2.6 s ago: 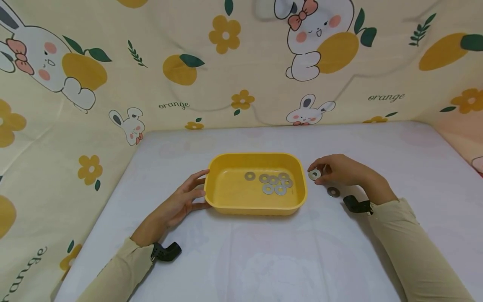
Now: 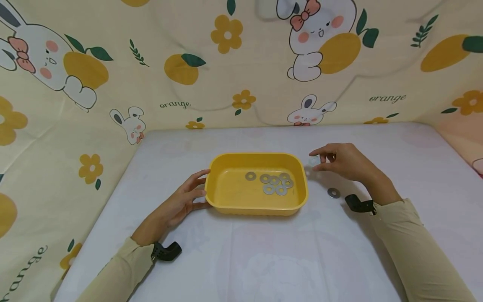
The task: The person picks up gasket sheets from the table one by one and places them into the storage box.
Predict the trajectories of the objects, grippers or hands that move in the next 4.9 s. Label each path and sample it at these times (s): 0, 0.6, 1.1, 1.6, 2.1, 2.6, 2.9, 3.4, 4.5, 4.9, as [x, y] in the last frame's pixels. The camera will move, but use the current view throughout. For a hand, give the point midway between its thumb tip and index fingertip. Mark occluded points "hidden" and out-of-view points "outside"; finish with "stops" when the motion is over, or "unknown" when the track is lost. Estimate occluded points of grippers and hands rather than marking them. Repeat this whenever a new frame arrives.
silver metal washer: [313, 161] [311, 158] [311, 157] [306, 154] [295, 153] [279, 151] [267, 153] [256, 159] [260, 179] [260, 179]
right hand: [317, 163] [315, 162] [313, 160] [308, 158] [297, 157] [282, 153] [269, 156] [258, 163] [267, 162] [294, 162]

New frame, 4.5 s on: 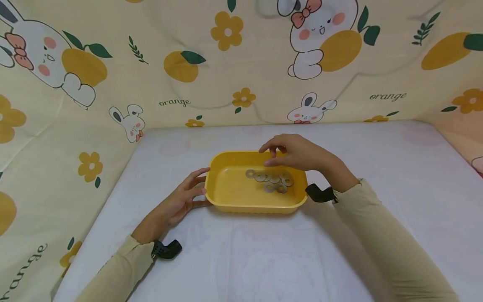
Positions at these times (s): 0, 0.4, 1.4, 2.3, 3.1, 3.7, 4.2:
silver metal washer: [334, 191] [334, 191] [334, 191] [331, 186] [328, 182] [328, 178] [329, 177]
right hand: [267, 161] [294, 160] [334, 186] [333, 187] [331, 183] [328, 181] [329, 180]

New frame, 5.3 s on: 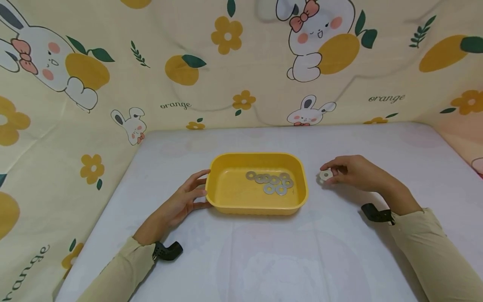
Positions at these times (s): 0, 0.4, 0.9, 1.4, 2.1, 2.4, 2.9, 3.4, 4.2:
silver metal washer: [326, 174] [324, 172] [317, 163] [302, 161] [281, 162] [273, 167] [263, 172] [257, 189] [257, 189]
right hand: [329, 178] [327, 175] [318, 166] [303, 164] [284, 166] [276, 170] [266, 175] [265, 178] [290, 173]

